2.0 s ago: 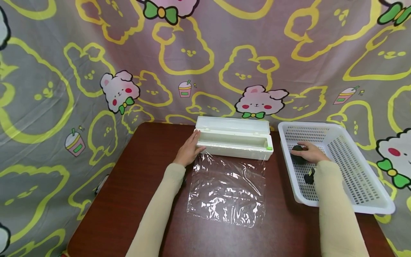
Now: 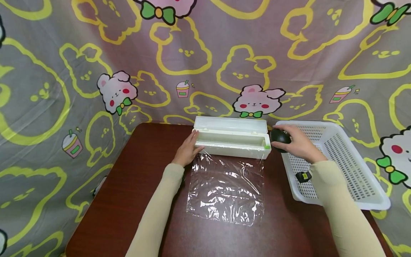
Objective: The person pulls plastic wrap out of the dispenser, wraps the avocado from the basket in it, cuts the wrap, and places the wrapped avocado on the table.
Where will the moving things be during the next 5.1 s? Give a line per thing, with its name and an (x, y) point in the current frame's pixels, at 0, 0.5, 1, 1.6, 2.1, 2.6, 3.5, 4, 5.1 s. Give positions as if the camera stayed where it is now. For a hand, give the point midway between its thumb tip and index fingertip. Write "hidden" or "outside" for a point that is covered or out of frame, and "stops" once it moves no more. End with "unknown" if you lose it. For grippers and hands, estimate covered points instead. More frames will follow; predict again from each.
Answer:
dark green avocado: (281, 139) (259, 155) (240, 174) (229, 186) (228, 192) (228, 194) (229, 194) (231, 181) (231, 181)
right hand: (273, 135) (252, 154) (233, 175) (222, 190) (223, 195) (224, 197) (225, 196) (238, 192) (257, 225)

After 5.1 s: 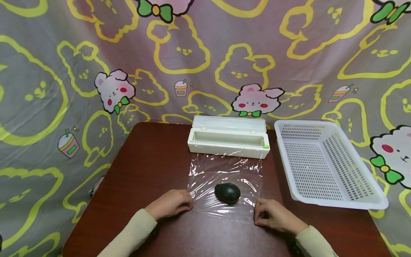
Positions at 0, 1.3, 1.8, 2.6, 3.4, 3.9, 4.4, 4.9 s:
dark green avocado: (227, 193) (227, 193) (227, 193) (227, 193) (227, 193) (227, 193) (228, 178) (228, 178)
clear plastic wrap sheet: (225, 186) (227, 176) (227, 175) stops
left hand: (190, 210) (195, 175) (199, 174) (200, 174) (201, 174) (202, 175) (202, 175) (204, 172)
right hand: (255, 224) (257, 178) (254, 180) (252, 182) (251, 180) (250, 180) (229, 184) (229, 184)

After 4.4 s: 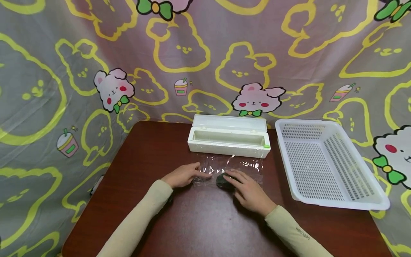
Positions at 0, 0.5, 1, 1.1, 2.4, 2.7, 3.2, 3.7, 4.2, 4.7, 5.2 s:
dark green avocado: (227, 180) (227, 180) (227, 181) (227, 181) (228, 177) (229, 176) (229, 175) (228, 173) (230, 171) (230, 169) (230, 166)
clear plastic wrap sheet: (227, 171) (227, 172) (227, 171) (227, 171) (227, 168) (228, 168) (227, 166) (228, 165) stops
left hand: (202, 175) (204, 171) (222, 181) (223, 180) (225, 176) (226, 175) (227, 173) (228, 172) (228, 169) (228, 168) (228, 166)
right hand: (229, 184) (229, 183) (231, 181) (231, 181) (230, 177) (231, 177) (232, 175) (231, 174) (230, 172) (231, 170) (231, 167)

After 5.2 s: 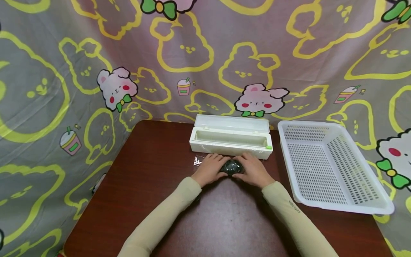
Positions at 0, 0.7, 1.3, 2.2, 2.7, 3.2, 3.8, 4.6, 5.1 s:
left hand: (229, 167) (229, 163) (228, 162) (225, 157) (219, 154) (219, 154) (218, 153) (231, 148) (258, 148)
right hand: (233, 168) (234, 165) (232, 163) (232, 163) (231, 164) (248, 146) (264, 144) stops

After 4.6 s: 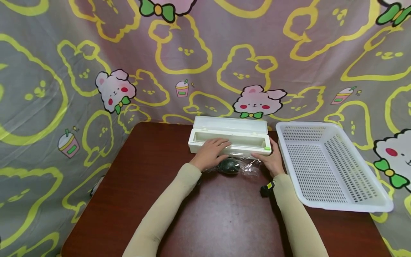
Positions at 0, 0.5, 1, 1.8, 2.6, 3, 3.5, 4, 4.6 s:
green slide cutter: (267, 148) (267, 148) (267, 149) (267, 150) (266, 149) (265, 149) (263, 149) (261, 148) (258, 148)
left hand: (230, 149) (257, 149) (259, 151) (258, 151) (258, 150) (257, 149) (255, 148) stops

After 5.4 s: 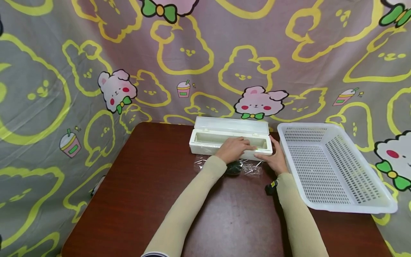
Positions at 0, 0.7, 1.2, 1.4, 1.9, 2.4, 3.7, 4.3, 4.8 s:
green slide cutter: (254, 148) (247, 148) (243, 148) (240, 147) (237, 147) (233, 147) (222, 146) (211, 145) (206, 144)
left hand: (250, 151) (245, 151) (240, 150) (238, 150) (234, 149) (231, 149) (221, 148) (210, 146) (205, 146)

